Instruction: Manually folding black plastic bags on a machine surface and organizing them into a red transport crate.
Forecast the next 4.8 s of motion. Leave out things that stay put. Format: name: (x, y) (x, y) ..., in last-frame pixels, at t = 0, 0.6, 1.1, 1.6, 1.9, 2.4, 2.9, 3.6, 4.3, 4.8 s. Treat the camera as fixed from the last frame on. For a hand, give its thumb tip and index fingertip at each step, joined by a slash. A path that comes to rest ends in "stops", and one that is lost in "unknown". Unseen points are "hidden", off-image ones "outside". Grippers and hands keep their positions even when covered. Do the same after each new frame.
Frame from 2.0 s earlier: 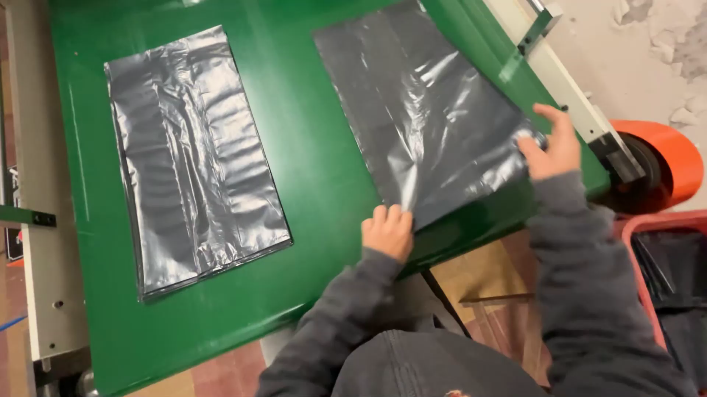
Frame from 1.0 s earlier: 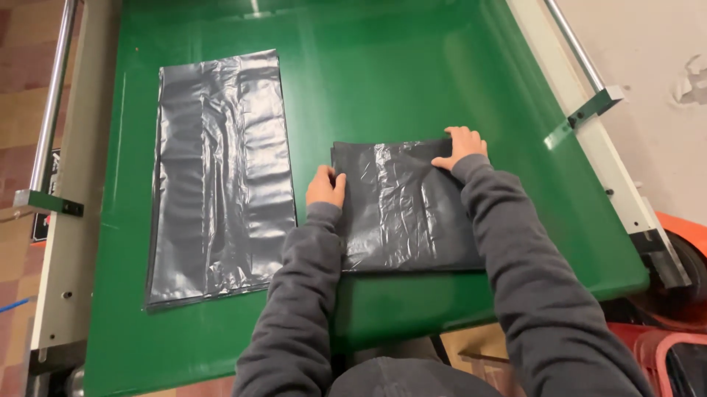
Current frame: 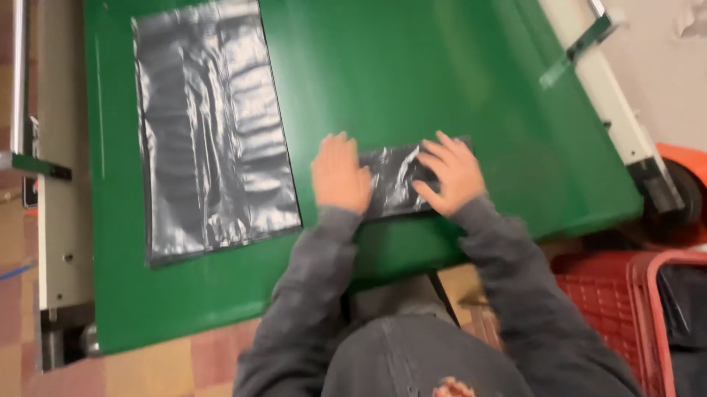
black plastic bag: (395, 180) (412, 184) (434, 189) (435, 196) stops
black plastic bag: (214, 132) (214, 132) (214, 132) (214, 132) (205, 132) (257, 190) (302, 179) (298, 164) (294, 172) (288, 196)
left hand: (361, 171)/(347, 142) (360, 235)/(359, 230) (405, 177)/(400, 177) (303, 232)/(261, 203) (292, 247)/(252, 212) (252, 322)/(250, 305) (201, 162)/(220, 160) (234, 179)/(215, 159) (252, 150)/(272, 148) (213, 202)/(208, 190)
right hand: (416, 183)/(421, 155) (383, 247)/(378, 201) (461, 194)/(447, 188) (394, 218)/(381, 199) (289, 195)/(275, 179) (353, 270)/(340, 268) (330, 114)/(332, 107) (314, 105)/(316, 92) (307, 114)/(306, 105) (342, 207)/(335, 196)

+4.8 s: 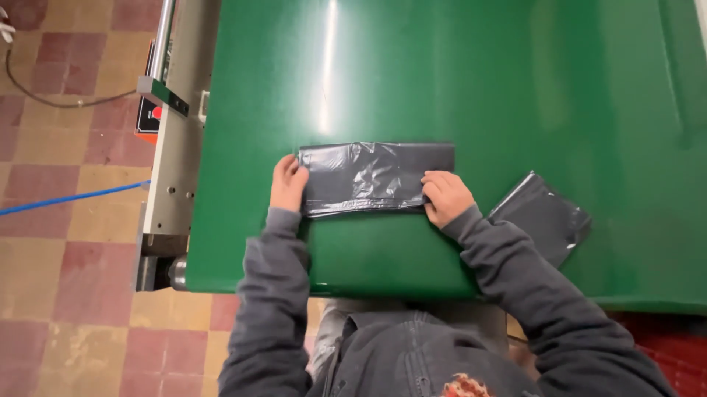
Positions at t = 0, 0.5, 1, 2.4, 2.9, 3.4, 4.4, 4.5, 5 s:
black plastic bag: (544, 217) (544, 217) (544, 217) outside hidden hidden hidden hidden hidden
black plastic bag: (373, 179) (395, 188) (415, 176) outside outside outside hidden hidden hidden
black plastic bag: hidden hidden hidden hidden (604, 51) (551, 125) (570, 158) (566, 168) (518, 152)
left hand: (304, 172)/(297, 160) (370, 237)/(367, 231) (398, 161)/(379, 152) (474, 234)/(478, 230) (505, 264)/(504, 245) (507, 286)/(518, 240) (499, 283)/(509, 268) (482, 294)/(489, 282) (461, 119)/(442, 117)
right hand: (429, 200)/(426, 188) (379, 246)/(366, 225) (431, 184)/(419, 182) outside outside (601, 204)/(648, 194) (686, 259)/(680, 249) (692, 266)/(675, 255) (591, 111)/(611, 111)

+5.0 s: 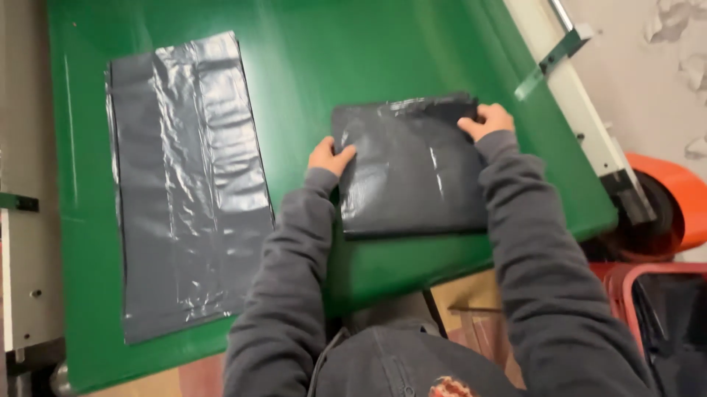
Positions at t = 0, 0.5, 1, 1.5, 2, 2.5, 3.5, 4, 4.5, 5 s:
black plastic bag: (411, 168) (411, 177) (410, 201) (410, 211) (438, 215) (421, 242) stops
black plastic bag: (186, 185) (186, 185) (186, 185) (186, 185) (186, 185) (167, 237) (206, 283) (261, 204) (264, 206) (246, 237)
left hand: (352, 148)/(336, 149) (372, 156)/(352, 140) (312, 173)/(353, 171) (358, 244)/(355, 241) (403, 191)/(401, 203) (336, 267)/(306, 239) outside/(215, 389) (191, 184)/(181, 185) (191, 178)/(167, 176) (145, 242)/(209, 225)
right hand: (461, 121)/(477, 117) (443, 127)/(452, 106) (477, 212)/(471, 204) (414, 253)/(400, 225) (463, 227)/(455, 216) (470, 247)/(481, 231) (368, 327)/(360, 321) (295, 142)/(301, 130) (288, 152)/(292, 126) (315, 219)/(300, 217)

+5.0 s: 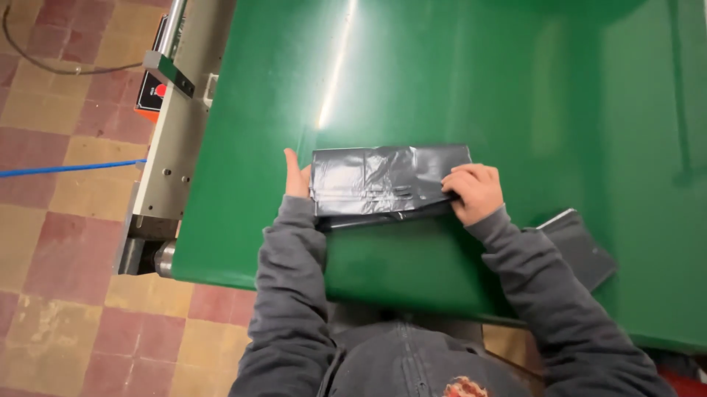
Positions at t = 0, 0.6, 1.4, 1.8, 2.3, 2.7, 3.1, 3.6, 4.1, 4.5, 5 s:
black plastic bag: (577, 249) (577, 249) (577, 249) (594, 251) (628, 285) outside outside hidden hidden hidden hidden
black plastic bag: (389, 184) (400, 202) (461, 211) (597, 240) (617, 273) outside outside outside stops
black plastic bag: hidden hidden hidden hidden hidden hidden hidden (671, 41) (671, 41) (596, 173) (594, 180)
left hand: (286, 152)/(336, 160) (370, 246)/(368, 240) (439, 201)/(436, 192) (561, 206)/(542, 197) (591, 253)/(597, 234) (645, 334)/(689, 317) (482, 256)/(489, 238) (480, 272)/(486, 252) (496, 298)/(497, 262) (520, 318)/(541, 269) (553, 308)/(551, 260)
right hand: (457, 194)/(448, 186) (378, 257)/(374, 236) (472, 216)/(487, 207) (613, 240)/(664, 232) (621, 259)/(655, 226) outside outside outside outside (615, 283)/(668, 282) (641, 260)/(658, 257)

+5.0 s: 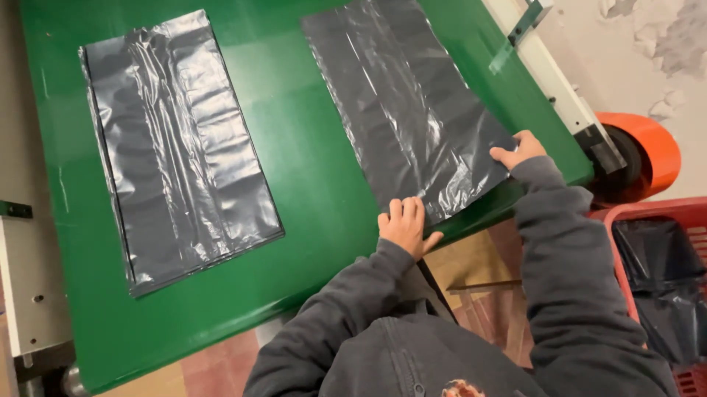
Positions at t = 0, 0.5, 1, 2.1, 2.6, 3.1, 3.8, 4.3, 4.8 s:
black plastic bag: (407, 112) (403, 100) (386, 181) (385, 187) (385, 192) (390, 188) (408, 183) (405, 189) (405, 189)
black plastic bag: (179, 152) (179, 152) (179, 152) (179, 152) (179, 152) (179, 152) (179, 152) (179, 152) (179, 193)
left hand: (439, 236)/(414, 199) (394, 220)/(390, 210) (327, 203)/(319, 202) (282, 193)/(333, 178) (383, 200)/(370, 172) (363, 258)/(359, 256) (381, 179)/(364, 181) (269, 269)/(226, 241) (236, 300)/(219, 287)
right hand: (491, 153)/(505, 141) (489, 138)/(498, 109) (476, 182)/(466, 165) (446, 175)/(438, 171) (374, 191)/(366, 162) (382, 257)/(366, 218) (435, 182)/(422, 183) (278, 224)/(266, 203) (264, 263)/(252, 260)

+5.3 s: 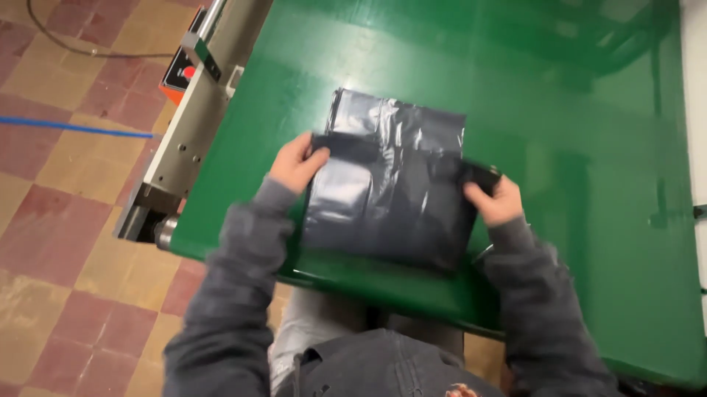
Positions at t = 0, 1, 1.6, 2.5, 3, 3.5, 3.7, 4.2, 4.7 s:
black plastic bag: (518, 268) (518, 268) (518, 268) (518, 268) (532, 267) (546, 297) (599, 354) outside hidden
black plastic bag: (387, 182) (397, 176) (391, 198) (423, 207) (565, 263) (617, 314) outside outside outside
left hand: (327, 153)/(317, 155) (334, 139)/(368, 154) (343, 231)/(344, 208) (407, 186)/(396, 178) (545, 234)/(527, 224) (569, 295)/(588, 281) (659, 367)/(706, 366) (536, 304)/(541, 304) (540, 330)/(548, 315)
right hand: (470, 187)/(470, 176) (442, 149)/(445, 138) (417, 233)/(410, 217) (432, 223)/(431, 221) (577, 266)/(616, 265) (615, 311)/(671, 274) outside outside outside

